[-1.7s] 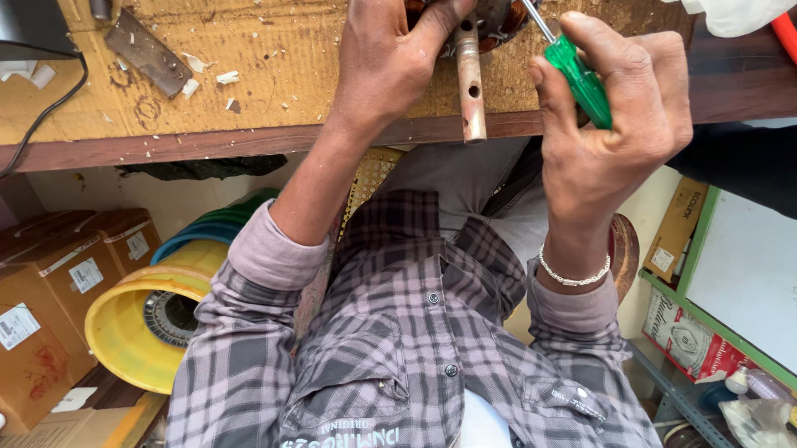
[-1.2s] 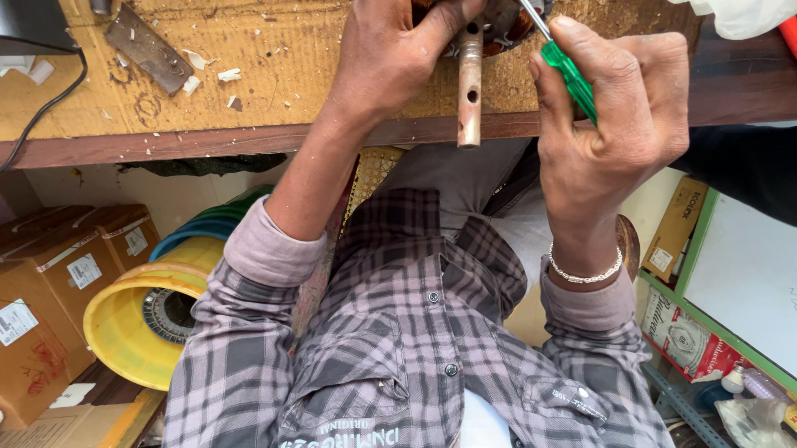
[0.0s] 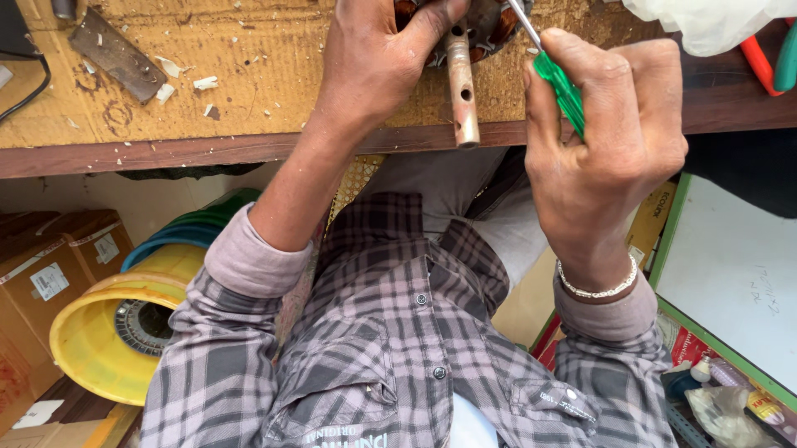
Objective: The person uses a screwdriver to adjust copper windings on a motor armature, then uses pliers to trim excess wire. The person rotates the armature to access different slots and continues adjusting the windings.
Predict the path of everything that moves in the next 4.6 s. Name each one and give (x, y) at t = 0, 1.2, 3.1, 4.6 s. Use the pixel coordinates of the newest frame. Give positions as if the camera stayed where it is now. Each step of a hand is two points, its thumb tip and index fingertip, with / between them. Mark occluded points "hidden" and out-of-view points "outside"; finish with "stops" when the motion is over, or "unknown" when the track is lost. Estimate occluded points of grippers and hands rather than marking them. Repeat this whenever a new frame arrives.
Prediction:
motor armature with copper windings and shaft: (457, 22) (470, 14) (469, 42) (414, 72)
green-handled screwdriver: (550, 72) (542, 81) (548, 61) (459, 125)
left hand: (456, 0)/outside (465, 17)/outside unknown
right hand: (540, 87)/(559, 47) (529, 82)/(549, 58) (466, 59)/(516, 34) (387, 153)/(449, 83)

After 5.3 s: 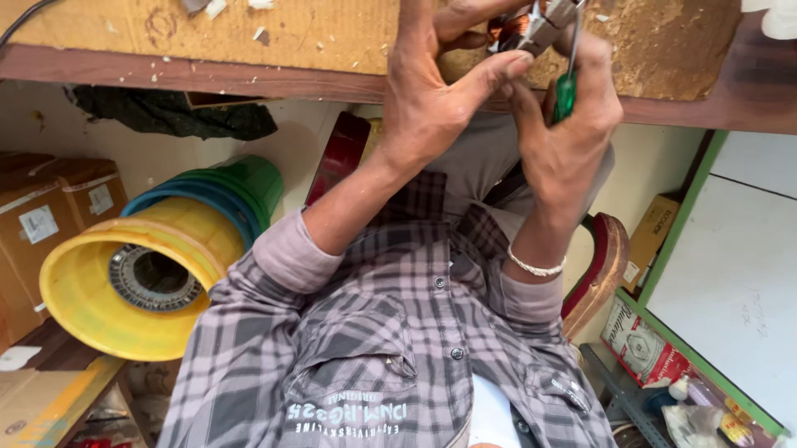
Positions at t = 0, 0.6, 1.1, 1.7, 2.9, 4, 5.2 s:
motor armature with copper windings and shaft: (536, 25) (559, 21) (564, 29) (565, 26) (565, 35) (570, 27) outside
green-handled screwdriver: (568, 82) (598, 39) (592, 49) (592, 58) (595, 72) (620, 31) (631, 80)
left hand: (522, 65)/outside (518, 60)/outside (510, 61)/(519, 38) (514, 69)/(516, 50) (518, 63)/(516, 38) (538, 62)/(550, 38) (512, 27)/outside
right hand: (523, 70)/(569, 39) (536, 99)/outside (517, 116)/outside (499, 113)/outside (531, 130)/(641, 9) (523, 121)/outside (569, 120)/(736, 23)

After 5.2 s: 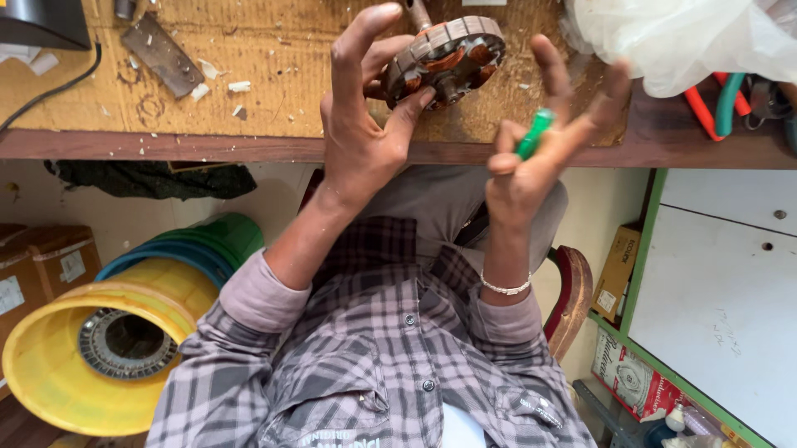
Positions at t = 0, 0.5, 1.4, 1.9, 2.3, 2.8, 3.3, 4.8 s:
motor armature with copper windings and shaft: (443, 65) (457, 65) (480, 57) (491, 53) (482, 55) (486, 64) (473, 58) (474, 64)
green-handled screwdriver: (537, 131) (539, 99) (591, 112) (586, 122) (586, 167) (619, 151) (628, 143) (600, 77)
left hand: (433, 93)/(391, 27) (466, 90)/(437, 30) unknown
right hand: (488, 168)/(615, 79) (525, 100)/(542, 78) (566, 156)/(614, 97) (562, 165)/(622, 100) (579, 187)/(567, 151) (635, 172)/(606, 134) (653, 166)/(626, 133) (615, 112)/(591, 74)

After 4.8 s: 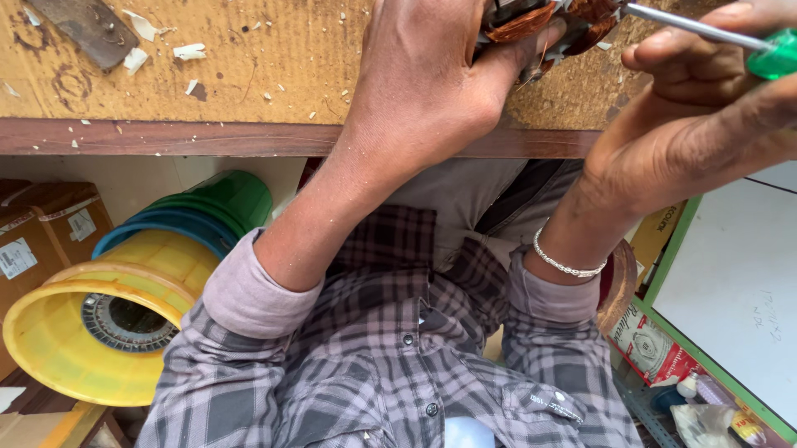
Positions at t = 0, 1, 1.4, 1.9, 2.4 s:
motor armature with copper windings and shaft: (550, 22) (563, 26) (562, 27) (573, 31) (584, 17)
green-handled screwdriver: (760, 47) (769, 23) (760, 30) (765, 53) (755, 81)
left hand: (549, 33)/outside (563, 38)/(540, 1) (562, 40)/outside (566, 49)/outside (565, 48)/outside
right hand: (778, 112)/(738, 38) outside/(751, 24) outside/(763, 21) outside/(771, 35) (794, 135)/(786, 51)

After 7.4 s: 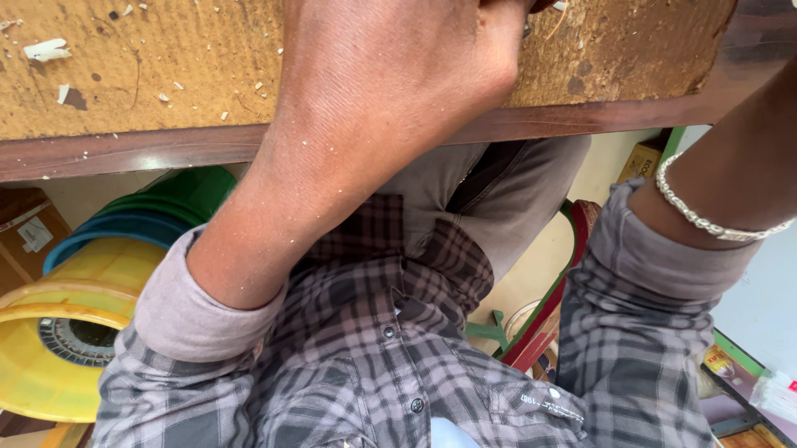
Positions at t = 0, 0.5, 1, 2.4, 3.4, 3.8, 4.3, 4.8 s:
motor armature with copper windings and shaft: (540, 4) (511, 3) (482, 3) (531, 32) (526, 21) (518, 24) (513, 23) (512, 32)
green-handled screwdriver: hidden (750, 28) (721, 131) (610, 91) (579, 50) (566, 46) (559, 48) (603, 86)

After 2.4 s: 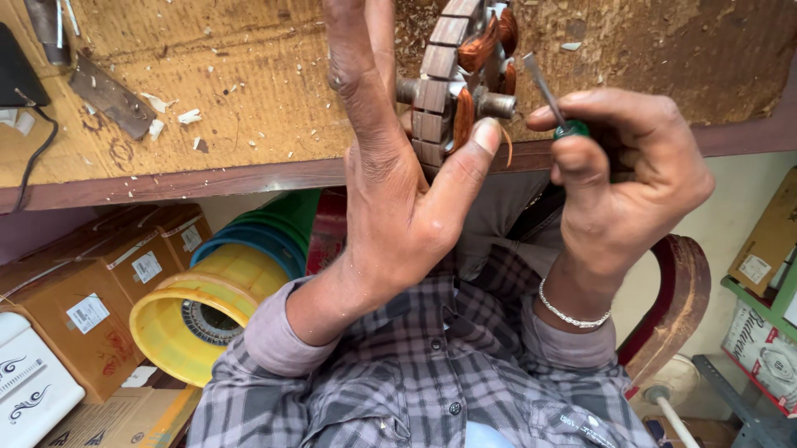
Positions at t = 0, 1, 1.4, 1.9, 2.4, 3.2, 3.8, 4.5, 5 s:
motor armature with copper windings and shaft: (458, 85) (454, 77) (452, 78) (446, 79) (447, 86) stops
green-handled screwdriver: (563, 122) (536, 87) (528, 84) (524, 86) (571, 115) (531, 96) (534, 67) (526, 83) (533, 75)
left hand: (465, 138)/(333, 51) (459, 133)/(337, 40) (458, 139)/(330, 32) (461, 136)/(329, 30) (464, 141)/(329, 45) (460, 152)/(337, 58) (449, 152)/(405, 44) (436, 155)/(385, 47) (443, 162)/(386, 51)
right hand: (563, 148)/(584, 101) (512, 106)/(552, 78) (515, 104)/(552, 75) (512, 104)/(546, 79) (536, 123)/(574, 93) (524, 106)/(559, 93) (551, 78)/(558, 58) (534, 89)/(558, 74) (545, 79)/(558, 66)

